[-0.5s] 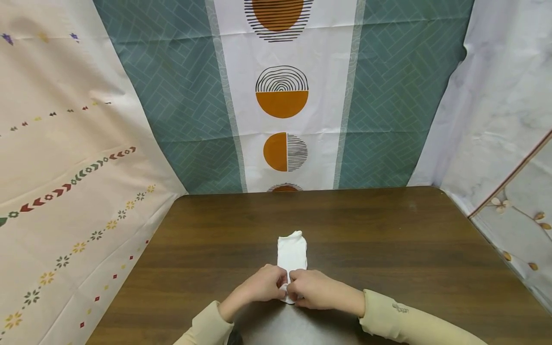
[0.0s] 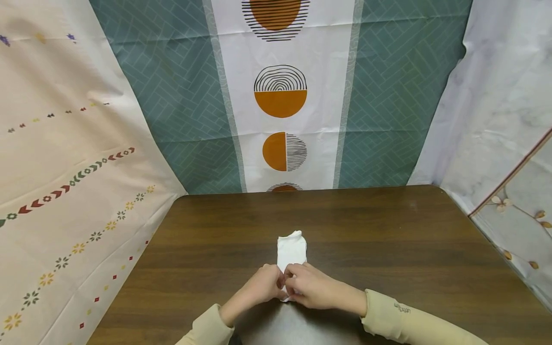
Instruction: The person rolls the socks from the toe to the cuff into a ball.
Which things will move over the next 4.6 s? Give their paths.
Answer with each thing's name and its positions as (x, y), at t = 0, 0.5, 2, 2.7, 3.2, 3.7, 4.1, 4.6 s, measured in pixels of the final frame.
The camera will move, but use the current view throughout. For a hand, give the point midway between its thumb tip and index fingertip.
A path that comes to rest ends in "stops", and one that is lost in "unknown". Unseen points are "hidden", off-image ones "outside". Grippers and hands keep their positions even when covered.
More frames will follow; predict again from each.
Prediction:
left hand: (281, 297) (282, 306) (289, 303) (290, 302) (288, 301) (289, 300) (289, 298) (290, 290)
right hand: (290, 298) (294, 297) (302, 298) (298, 297) (301, 294) (302, 299) (305, 301) (300, 300)

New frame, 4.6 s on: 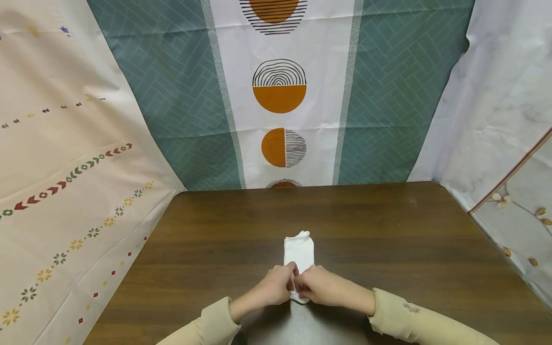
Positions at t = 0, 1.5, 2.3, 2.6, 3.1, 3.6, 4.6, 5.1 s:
right hand: (298, 297) (302, 291) (303, 290) (306, 299) (308, 293) (307, 287) (308, 281) (310, 287)

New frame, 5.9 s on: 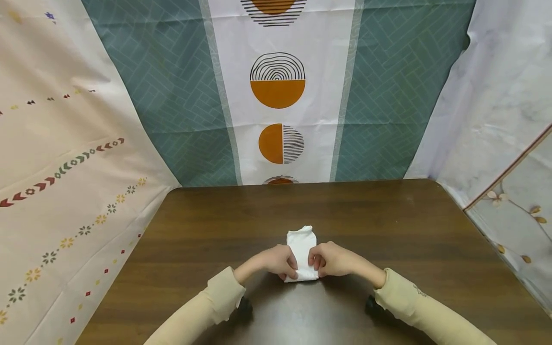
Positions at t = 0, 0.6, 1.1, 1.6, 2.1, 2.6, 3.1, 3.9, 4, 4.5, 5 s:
right hand: (315, 272) (305, 276) (304, 288) (302, 290) (305, 286) (305, 283) (305, 282) (309, 274) (308, 273) (303, 273) (307, 281)

